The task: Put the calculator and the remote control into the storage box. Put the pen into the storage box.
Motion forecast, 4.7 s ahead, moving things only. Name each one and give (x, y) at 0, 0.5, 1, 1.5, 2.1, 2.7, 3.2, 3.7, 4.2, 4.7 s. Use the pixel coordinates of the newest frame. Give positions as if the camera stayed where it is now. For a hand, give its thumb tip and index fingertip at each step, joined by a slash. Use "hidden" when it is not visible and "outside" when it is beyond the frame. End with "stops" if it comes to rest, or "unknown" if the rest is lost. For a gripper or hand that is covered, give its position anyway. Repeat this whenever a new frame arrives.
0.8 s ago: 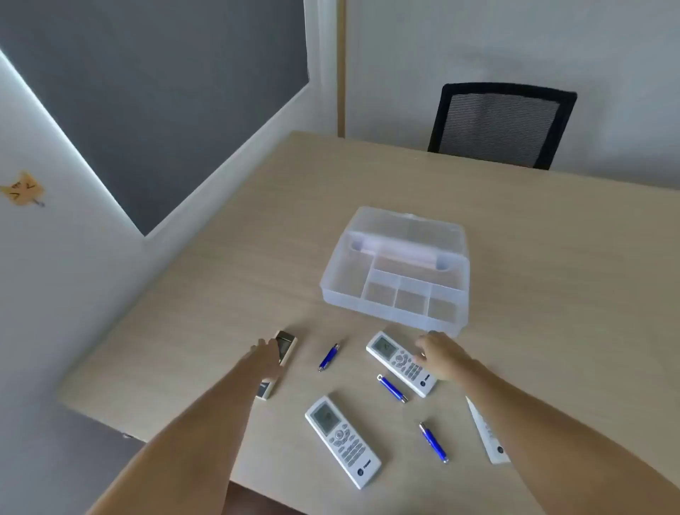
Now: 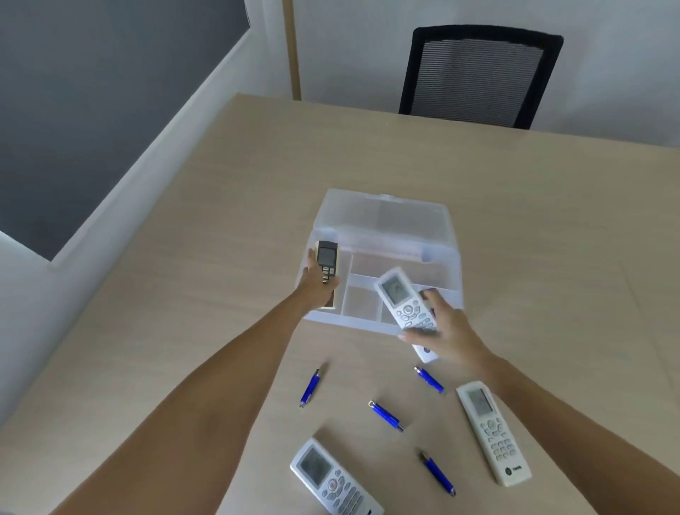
dark-faced calculator: (327, 274) (334, 289) stops
white remote control: (410, 313) (393, 265) (388, 274) (391, 279) (391, 279) hidden hidden hidden hidden hidden
white remote control: (336, 485) (336, 485) (336, 485) (337, 493) (351, 296) (334, 266) (384, 261) (391, 270) stops
long white remote control: (494, 432) (494, 432) (494, 432) (488, 431) (495, 313) (386, 272) (399, 275) hidden hidden hidden
blue pen: (310, 388) (310, 388) (310, 388) (310, 388) (310, 388) (310, 388) (310, 388) (310, 388) (348, 401) (386, 414)
blue pen: (429, 379) (429, 379) (429, 379) (429, 379) (429, 379) (429, 379) (429, 379) (429, 379) (430, 381) (448, 453)
left hand: (335, 278)/(309, 248) (319, 294)/(317, 292) (322, 286)/(324, 274) (316, 514)/(339, 458) (352, 325)/(333, 299) (344, 283)/(327, 279) (378, 254)/(375, 244) (386, 256)/(384, 265) (324, 370)/(311, 364) (382, 416)/(381, 410)
right hand: (402, 335)/(415, 310) (391, 265)/(391, 253) (399, 269)/(390, 266) (469, 446)/(500, 424) (488, 308)/(493, 315) (391, 270)/(390, 264) (460, 275)/(462, 257) (454, 285)/(464, 262) (427, 380)/(436, 380) (449, 466)/(464, 472)

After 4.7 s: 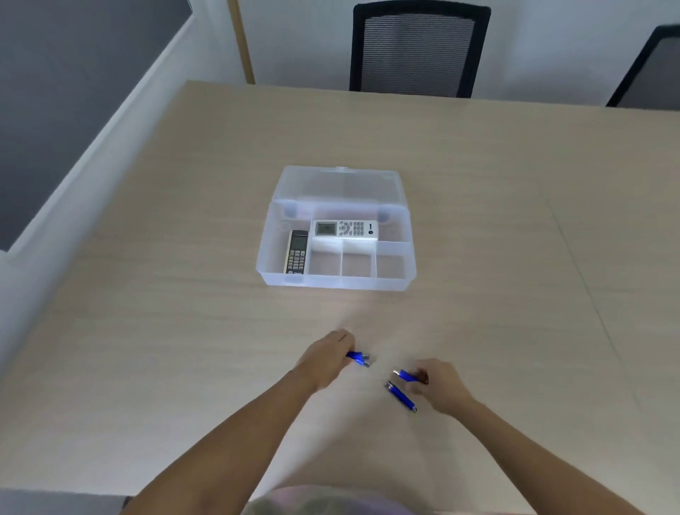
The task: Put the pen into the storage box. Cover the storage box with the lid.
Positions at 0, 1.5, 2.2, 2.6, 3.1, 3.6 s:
blue pen: (354, 355) (360, 258) (378, 277) (387, 286) (387, 286) hidden
blue pen: (360, 361) (368, 260) (386, 278) (396, 287) (396, 287) hidden
blue pen: (409, 377) (399, 273) (399, 273) (399, 273) (399, 273) hidden
translucent storage box lid: (340, 186) (340, 186) (340, 186) (338, 184) (348, 169) (338, 239)
left hand: (349, 355)/(348, 350) (369, 261)/(364, 255) (394, 259)/(390, 256) (322, 265)/(293, 250) (300, 268)/(264, 246) (293, 255)/(251, 251)
right hand: (410, 388)/(421, 387) (408, 231)/(413, 232) (407, 236)/(413, 241) (392, 206)/(399, 206) (419, 164)/(413, 161) (377, 263)/(399, 254)

